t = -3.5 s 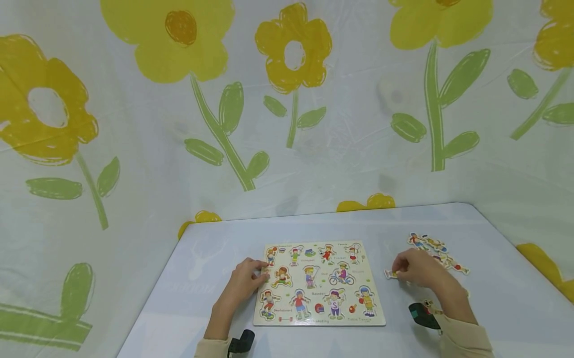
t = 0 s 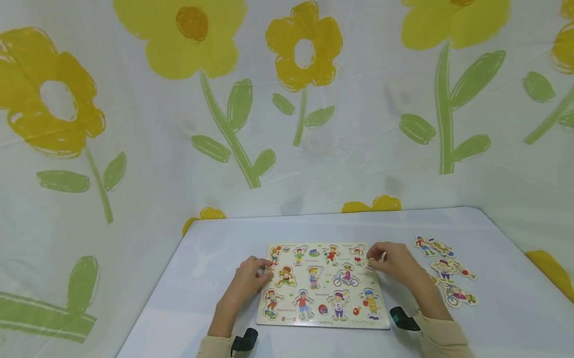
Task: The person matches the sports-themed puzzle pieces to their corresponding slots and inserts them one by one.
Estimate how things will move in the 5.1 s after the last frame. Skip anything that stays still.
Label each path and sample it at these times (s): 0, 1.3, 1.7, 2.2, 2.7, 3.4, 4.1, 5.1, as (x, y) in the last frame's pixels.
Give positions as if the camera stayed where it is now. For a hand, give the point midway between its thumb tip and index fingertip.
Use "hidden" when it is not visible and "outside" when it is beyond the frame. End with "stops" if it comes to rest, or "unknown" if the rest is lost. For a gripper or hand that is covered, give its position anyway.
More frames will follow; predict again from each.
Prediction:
puzzle piece of child in green shorts: (371, 262) (316, 256) (301, 255) stops
right hand: (368, 262) (311, 257) (299, 257) (294, 256) (294, 257) (293, 260) (308, 265) (353, 265)

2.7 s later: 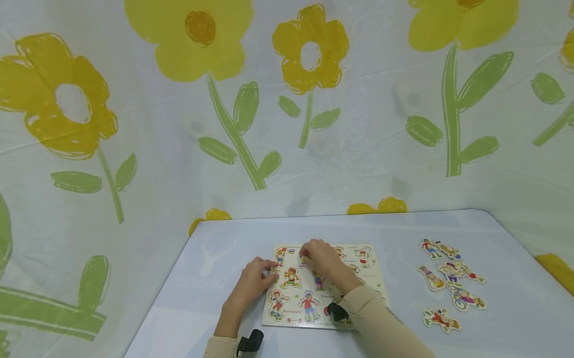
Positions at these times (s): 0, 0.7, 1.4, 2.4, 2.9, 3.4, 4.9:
right hand: (300, 259) (299, 262) (314, 268) (359, 268) (378, 269) (396, 273) (428, 278)

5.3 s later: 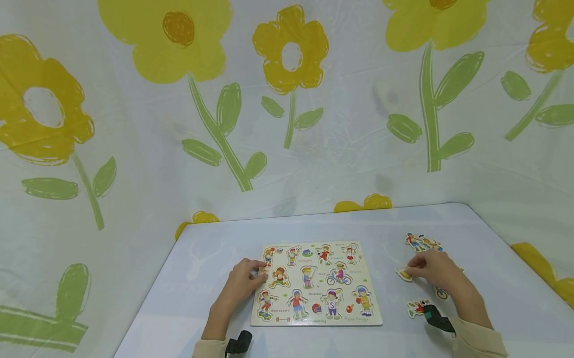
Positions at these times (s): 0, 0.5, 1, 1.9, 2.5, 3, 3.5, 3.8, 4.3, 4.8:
puzzle piece of blonde girl skipping rope: (408, 273) (404, 269) (404, 270) (400, 270) (385, 266) (370, 266) (349, 266) (338, 269) (324, 273) (319, 275)
right hand: (407, 272) (403, 272) (402, 273) (396, 273) (383, 271) (368, 270) (349, 271) (337, 273) (323, 276) (315, 278)

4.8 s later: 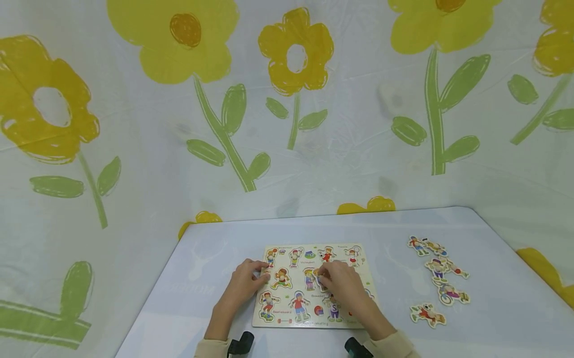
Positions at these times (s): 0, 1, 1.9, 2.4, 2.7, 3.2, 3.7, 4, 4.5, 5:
right hand: (317, 279) (306, 278) (307, 282) (309, 283) (313, 281) (327, 273) (353, 262) (368, 259) (389, 254) (411, 252)

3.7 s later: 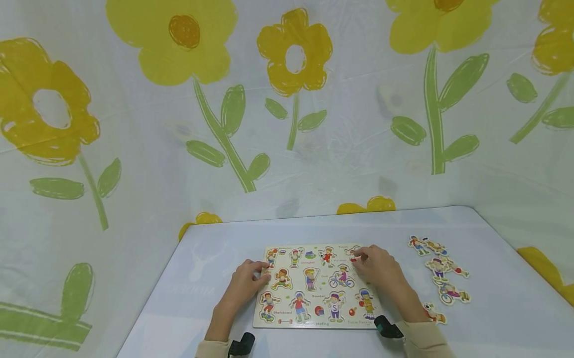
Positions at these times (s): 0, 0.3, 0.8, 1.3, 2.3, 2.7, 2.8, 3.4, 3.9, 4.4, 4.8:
puzzle piece of skater in red shirt and blue trousers: (418, 245) (418, 245) (418, 245) (418, 245) (419, 245) (418, 245) (419, 244) (418, 245) (411, 245) (399, 251) (393, 255)
right hand: (353, 262) (368, 259) (389, 254) (411, 252) (419, 247) (418, 246) (418, 247) (419, 247) (412, 247) (400, 252) (392, 256)

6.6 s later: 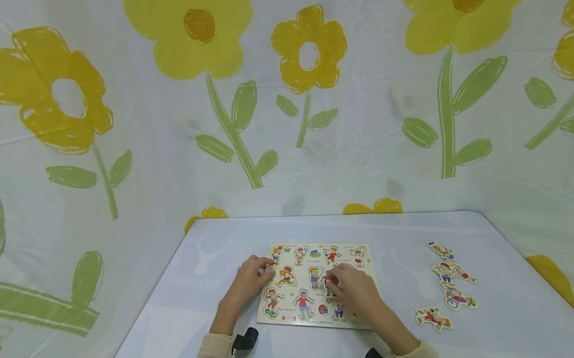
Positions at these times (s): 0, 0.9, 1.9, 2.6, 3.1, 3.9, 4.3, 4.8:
puzzle piece of skater in red shirt and blue trousers: (330, 286) (304, 303) stops
right hand: (325, 285) (300, 303) (299, 305) (299, 306) (300, 308) (300, 309) (299, 308) (316, 294)

